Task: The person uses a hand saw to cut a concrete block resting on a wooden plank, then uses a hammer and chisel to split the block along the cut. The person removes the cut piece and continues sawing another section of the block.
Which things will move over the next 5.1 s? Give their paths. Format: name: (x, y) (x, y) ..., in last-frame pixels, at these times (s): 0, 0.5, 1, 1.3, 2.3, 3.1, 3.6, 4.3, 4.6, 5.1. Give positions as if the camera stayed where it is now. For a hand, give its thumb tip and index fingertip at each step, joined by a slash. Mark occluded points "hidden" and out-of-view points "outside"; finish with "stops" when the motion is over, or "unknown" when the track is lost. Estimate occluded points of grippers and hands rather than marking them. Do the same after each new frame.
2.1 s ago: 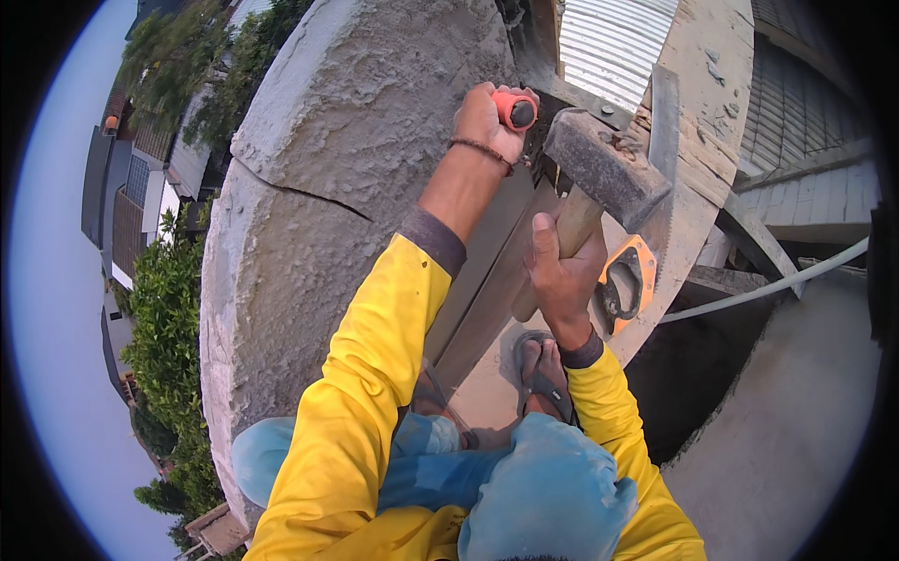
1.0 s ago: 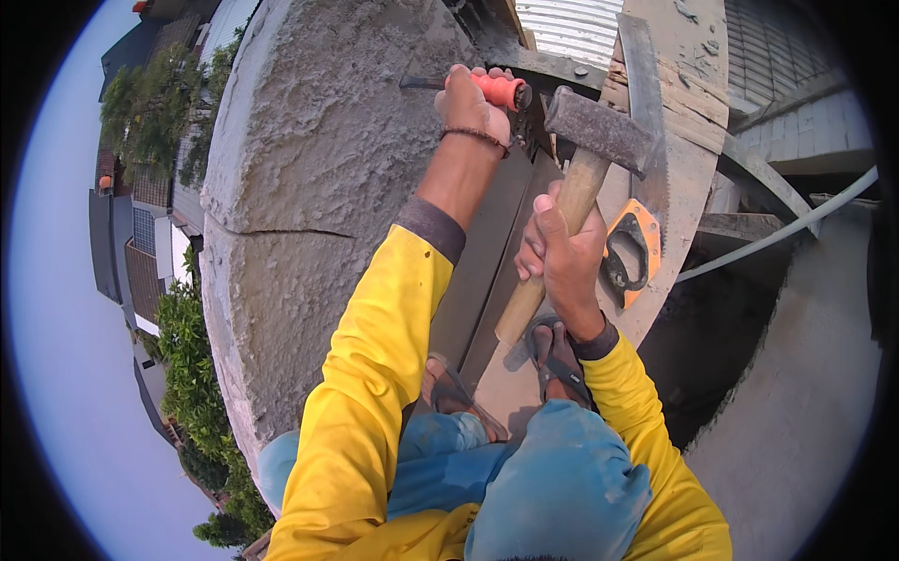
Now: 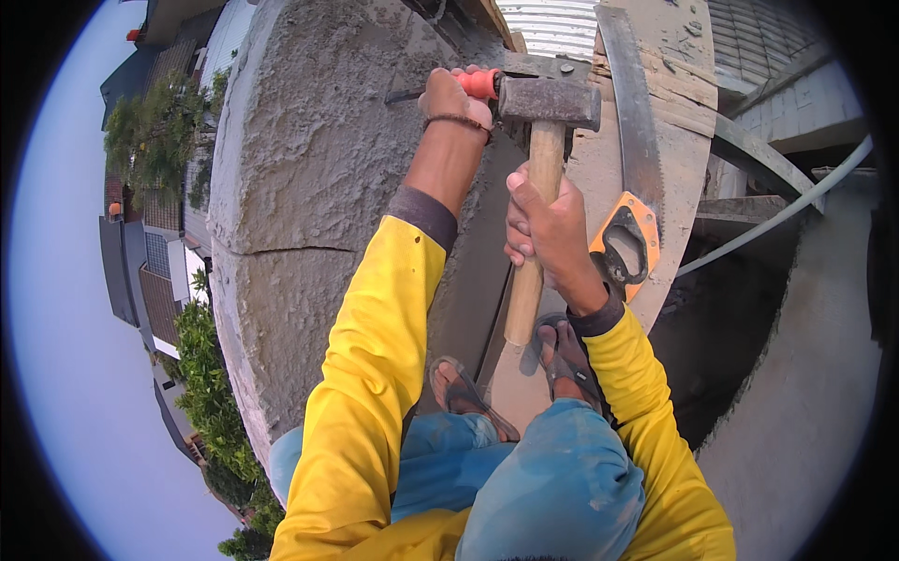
wooden-handled sledge hammer: (545, 161) (542, 155) (536, 148) (712, 191) (633, 162) (670, 171) (548, 156) (659, 162) (529, 154) (627, 240)
left hand: (444, 71)/(447, 70) (445, 69)/(447, 66) (442, 69)/(445, 68) (440, 71)/(446, 70) (437, 71)/(439, 69) (362, 126)/(315, 73) (270, 213)/(211, 152) (270, 218)/(210, 156) (269, 215)/(211, 151) (264, 209)/(212, 153)
right hand: (513, 174)/(519, 182) (508, 170)/(518, 176) (524, 147)/(532, 159) (715, 139)/(694, 147) (602, 146)/(600, 160) (639, 155)/(636, 165) (517, 167)/(524, 172) (632, 134)/(623, 146) (503, 157)/(519, 163) (604, 264)/(615, 253)

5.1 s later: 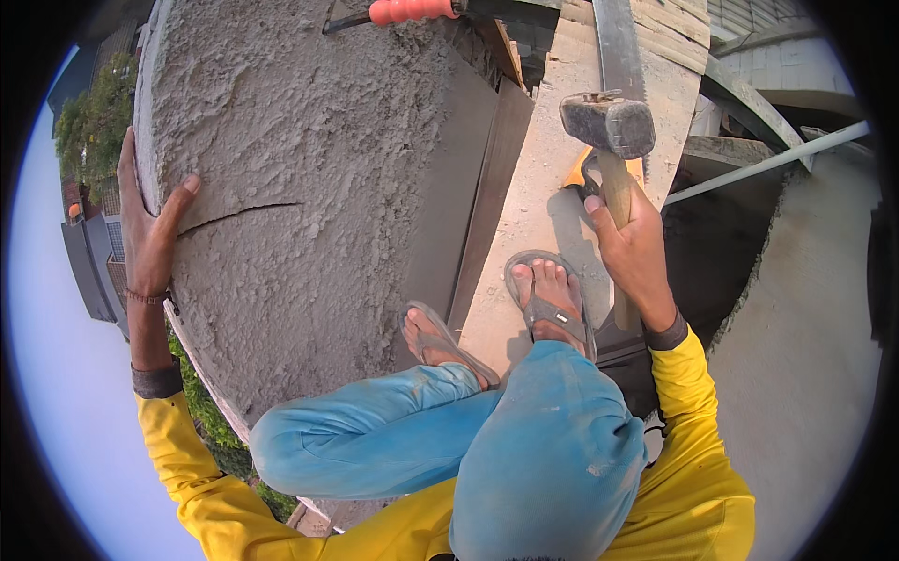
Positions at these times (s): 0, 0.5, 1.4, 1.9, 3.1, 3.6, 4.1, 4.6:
wooden-handled sledge hammer: (614, 175) (577, 254) (536, 234) stops
chisel with orange grip: (396, 11) (396, 11) (397, 34) (472, 43) hidden (662, 75) stops
cut piece of concrete block: (239, 91) (239, 91) (239, 91) (239, 91) (239, 91) (215, 57) (218, 35) (211, 50)
left hand: (192, 178)/(136, 130) (201, 179)/(139, 127) (212, 182)/(136, 126) (207, 183)/(137, 129) (212, 180)/(138, 128) stops
right hand: (587, 200)/(599, 188) (583, 272)/(593, 249) (398, 53)/(423, 35) (474, 62)/(498, 56) outside unknown

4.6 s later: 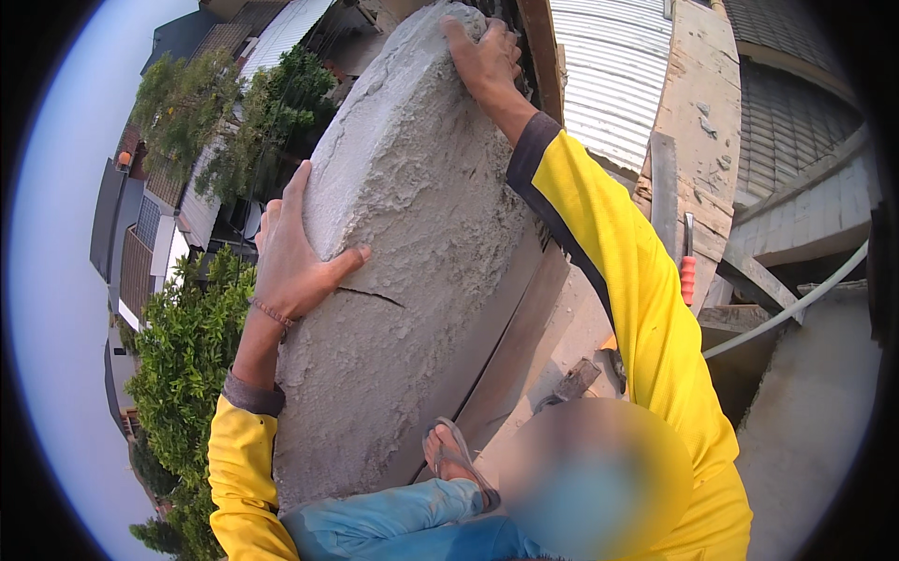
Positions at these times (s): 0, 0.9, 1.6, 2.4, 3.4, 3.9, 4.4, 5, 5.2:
cut piece of concrete block: (400, 147) (388, 195) (416, 148) (404, 187) (407, 181) (416, 169) (426, 159) (441, 157) (444, 165)
left hand: (361, 256)/(305, 163) (360, 256)/(306, 167) (369, 239)/(305, 143) (377, 243)/(309, 143) (362, 235)/(308, 134) (373, 238)/(307, 139) (395, 248)/(313, 151) (428, 255)/(328, 163) (444, 254)/(337, 163)
right hand: (441, 25)/(492, 20) (496, 62)/(519, 64) (442, 129)/(487, 123) (432, 162)/(477, 151) (410, 250)/(434, 267) (418, 249)/(429, 267) (445, 233)/(447, 258) (471, 198)/(445, 220) (490, 194)/(453, 211)

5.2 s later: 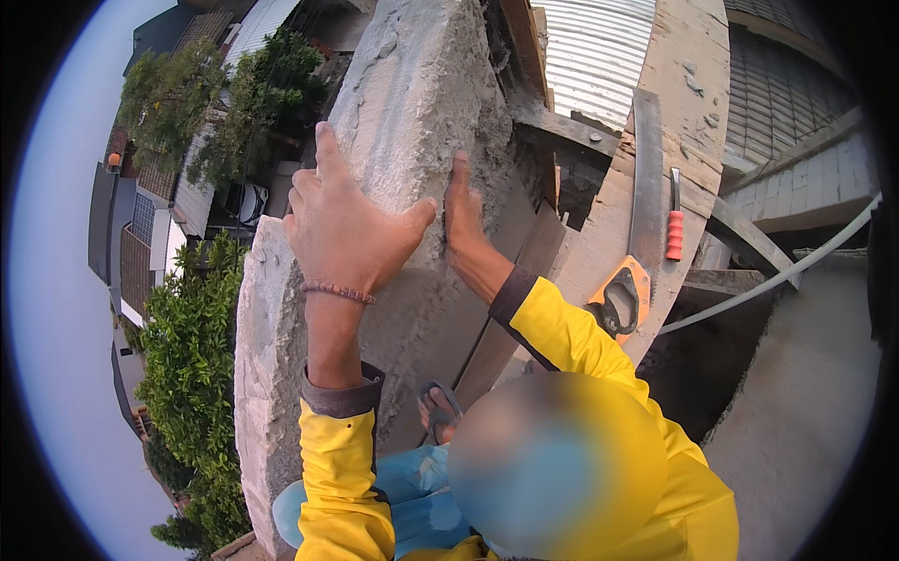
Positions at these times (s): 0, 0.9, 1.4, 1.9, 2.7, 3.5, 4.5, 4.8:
cut piece of concrete block: (421, 126) (560, 211) (686, 346) (665, 378) (652, 380) (650, 370) (609, 454) (601, 451)
left hand: (419, 208)/(314, 130) (568, 347)/(507, 228) (662, 408)/(658, 317) (655, 407)/(638, 338) (648, 390)/(628, 329) (648, 377)/(634, 359) (641, 461)/(628, 451) (634, 463)/(624, 428)
right hand: (466, 151)/(434, 171) (637, 266)/(613, 264) (685, 400)/(663, 404) (672, 417)/(650, 427) (666, 428)/(646, 412) (665, 427)/(641, 404) (605, 504)/(602, 480) (598, 500)/(594, 479)

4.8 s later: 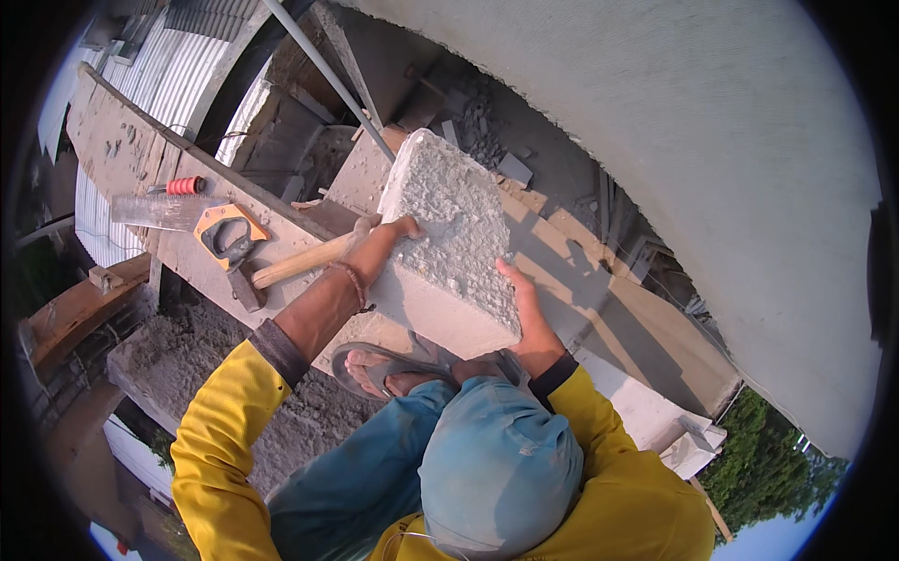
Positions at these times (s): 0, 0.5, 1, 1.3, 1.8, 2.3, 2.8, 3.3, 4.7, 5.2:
wooden-handled sledge hammer: (281, 271) (281, 271) (281, 271) (281, 271) (281, 271) (281, 271) (281, 271) (283, 276) (238, 157) (258, 175)
cut piece of concrete block: (447, 241) (454, 177) stops
left hand: (416, 229)/(397, 225) (463, 142)/(418, 152) (208, 219)/(201, 183) (202, 297)/(188, 274) (267, 270)/(237, 258) (268, 262)/(238, 247) (263, 248)/(237, 243) (223, 203)/(195, 194) (219, 206)/(200, 184) (221, 201)/(204, 183)
right hand: (499, 260)/(473, 260) (557, 210)/(544, 218) (530, 254)/(526, 255) (492, 217)/(488, 211) (260, 183)/(259, 173) (202, 169)/(196, 158) (240, 230)/(231, 215) (308, 278)/(288, 264) (235, 177)/(251, 163) (263, 191)/(273, 176)

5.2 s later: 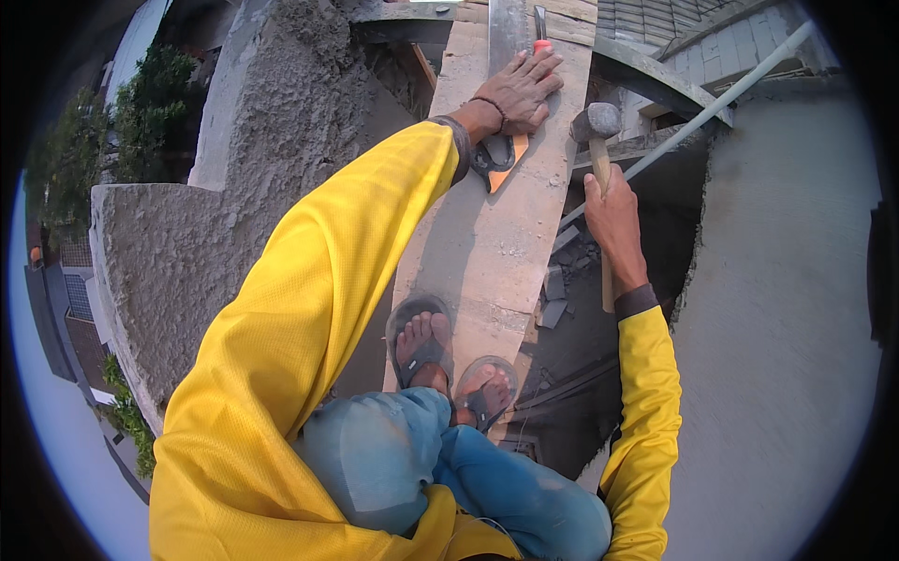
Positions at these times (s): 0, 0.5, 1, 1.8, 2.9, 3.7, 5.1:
wooden-handled sledge hammer: (601, 165) (527, 259) (506, 266) stops
chisel with orange grip: (541, 45) (541, 45) (549, 41) (537, 77) (540, 161) (517, 211) (505, 232)
hand saw with orange handle: (506, 91) (506, 91) (506, 91) (506, 91) (509, 76) (479, 121) (495, 70)
left hand: (542, 104)/(558, 78) (563, 102)/(564, 75) (559, 82)/(554, 47) (546, 107)/(540, 73) (488, 132)/(453, 120) (437, 186)/(427, 188) (201, 463)/(148, 422)
right hand: (588, 176)/(598, 179) (536, 275)/(545, 256) (515, 285)/(523, 266) (547, 179)/(550, 166) (526, 178)/(550, 147) (518, 230)/(532, 195) (537, 180)/(546, 175)

